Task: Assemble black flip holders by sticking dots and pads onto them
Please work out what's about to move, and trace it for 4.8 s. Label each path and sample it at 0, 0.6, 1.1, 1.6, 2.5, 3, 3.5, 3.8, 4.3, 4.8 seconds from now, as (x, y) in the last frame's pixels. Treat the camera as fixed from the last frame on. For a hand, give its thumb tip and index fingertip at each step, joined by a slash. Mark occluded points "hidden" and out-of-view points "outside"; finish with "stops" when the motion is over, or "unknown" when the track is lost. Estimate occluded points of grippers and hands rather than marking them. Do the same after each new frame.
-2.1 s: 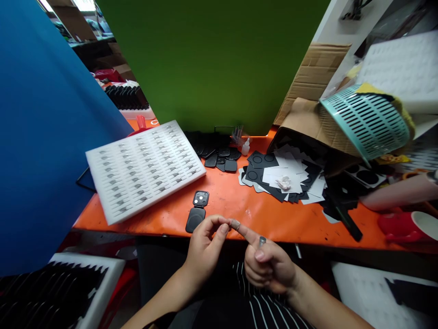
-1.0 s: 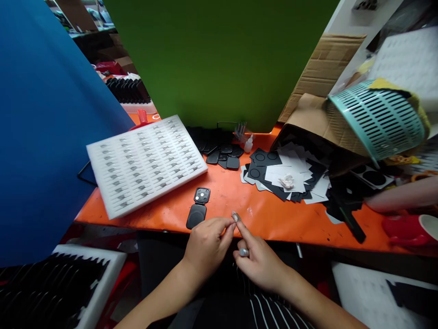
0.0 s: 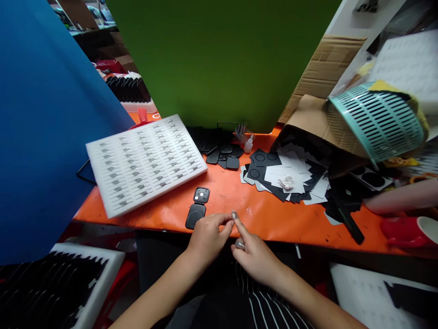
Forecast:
silver rod of stacked dots: (240, 245) (239, 242) (267, 244) (245, 232) (241, 220) (238, 223) (234, 226) (226, 226) (246, 241) (236, 248)
grayish scrap of tape: (234, 215) (230, 215) (211, 195) (223, 222) hidden hidden hidden hidden hidden hidden
left hand: (230, 222)/(235, 220) (225, 215)/(225, 220) (203, 200)/(205, 201) (221, 223)/(218, 217) (147, 253)/(156, 242) outside unknown
right hand: (236, 249)/(234, 213) (233, 247)/(230, 213) (251, 248)/(241, 230) (232, 231)/(229, 218) (228, 219)/(223, 216) unknown

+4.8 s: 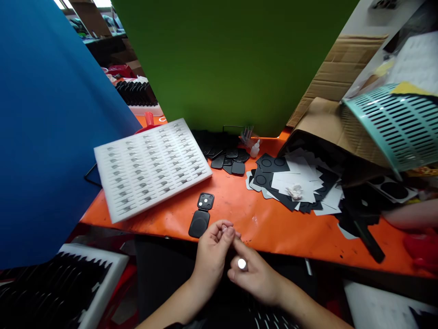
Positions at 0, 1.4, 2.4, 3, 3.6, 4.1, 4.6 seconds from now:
black flip holder: (202, 214) (226, 227) (231, 228) (231, 227) (232, 229) (231, 230) (233, 234)
silver rod of stacked dots: (242, 264) (234, 224) (241, 229) (242, 229) (241, 232) hidden hidden
left hand: (232, 228)/(232, 226) (230, 242)/(230, 217) (226, 250)/(232, 222) (228, 242)/(233, 221) (224, 243)/(233, 221) (230, 239)/(234, 222) (229, 245)/(235, 228)
right hand: (231, 275)/(224, 230) (238, 225)/(234, 227) (236, 229)/(235, 233) (234, 228)/(234, 234) (233, 231)/(239, 241) (236, 235)/(234, 241) (239, 238)/(236, 245)

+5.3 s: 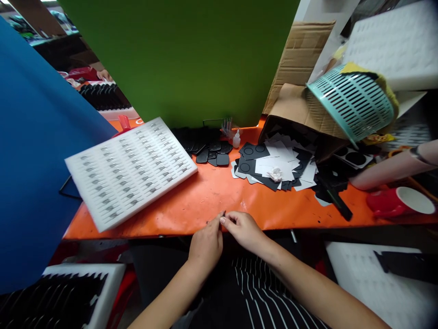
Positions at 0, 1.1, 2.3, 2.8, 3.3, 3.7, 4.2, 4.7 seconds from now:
black flip holder: (222, 218) (221, 223) (214, 222) (214, 221) (222, 230) (216, 222) (215, 223) (222, 221)
silver rod of stacked dots: hidden hidden (235, 227) (229, 227) (238, 236) (238, 228) (227, 222) (242, 239)
left hand: (218, 229)/(224, 213) (218, 230)/(226, 216) (217, 222)/(221, 223) (219, 224)/(220, 225) (221, 242)/(229, 227) (211, 221)/(207, 211) (218, 225)/(218, 215) (220, 241)/(227, 228)
right hand: (222, 219)/(227, 229) (225, 217)/(229, 229) (234, 218)/(224, 222) (229, 223)/(227, 236) (231, 220)/(230, 231) (237, 214)/(232, 229) (227, 218)/(225, 231) (230, 217)/(231, 228)

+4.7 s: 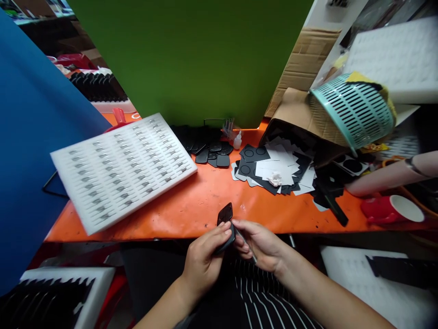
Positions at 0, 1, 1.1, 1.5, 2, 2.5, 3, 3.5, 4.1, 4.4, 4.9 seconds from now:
black flip holder: (226, 227) (227, 232) (228, 230) (226, 229) (189, 213) (190, 211) (186, 212) stops
black flip holder: (223, 160) (223, 160) (223, 160) (223, 160) (223, 160) (223, 160) (226, 159) (221, 203) (219, 208) stops
silver rod of stacked dots: (247, 246) (247, 245) (248, 247) (264, 227) (254, 222) (256, 210) (270, 211) (260, 205) (227, 190) (221, 191) (230, 181)
left hand: (223, 248)/(232, 235) (223, 246)/(234, 231) (225, 248)/(236, 233) (216, 220)/(213, 212) (188, 198)/(185, 188) (194, 227)/(192, 208) (224, 170)/(230, 158) (215, 180)/(221, 176) (229, 236)/(230, 216) stops
right hand: (234, 222)/(235, 234) (236, 227)/(235, 239) (237, 225)/(236, 236) (262, 213)/(255, 229) (250, 216)/(245, 207) (263, 211)/(255, 192) (261, 200)/(250, 201) (251, 203)/(249, 200) (222, 193)/(222, 193) (217, 195)/(217, 196) (220, 192)/(221, 196)

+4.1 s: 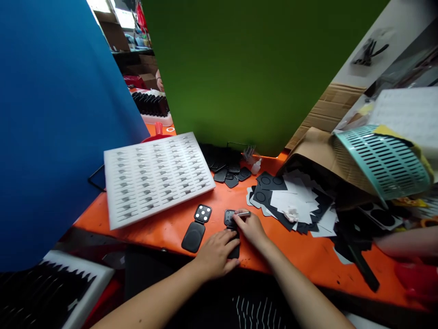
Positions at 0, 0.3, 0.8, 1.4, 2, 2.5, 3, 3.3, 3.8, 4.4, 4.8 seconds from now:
silver rod of stacked dots: (242, 214) (236, 213) (247, 205) (230, 216) (230, 217) (242, 201) (232, 210) (232, 208) (237, 206) (238, 209) (240, 211)
right hand: (237, 215)/(236, 215) (231, 216)/(230, 217) (235, 214)/(235, 218) (224, 222)/(226, 225) (224, 223)/(225, 224) (232, 211)/(233, 214) (226, 212)/(227, 215) (226, 213)/(227, 213) (230, 215)/(233, 218) (236, 212)/(237, 214) (236, 214)/(237, 215)

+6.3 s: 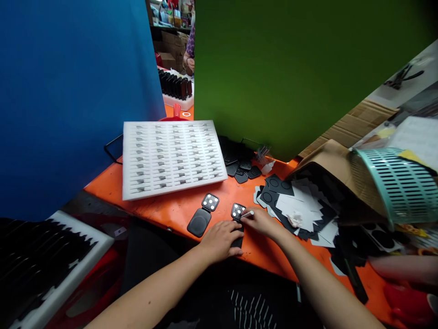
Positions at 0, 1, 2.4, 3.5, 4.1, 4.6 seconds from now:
silver rod of stacked dots: (248, 214) (249, 212) hidden (247, 213) (265, 206) (269, 211)
left hand: (242, 256)/(245, 235) (243, 255)/(245, 235) (243, 256)/(245, 236) (243, 255)/(245, 235) (243, 255)/(246, 236) (236, 234)/(240, 231)

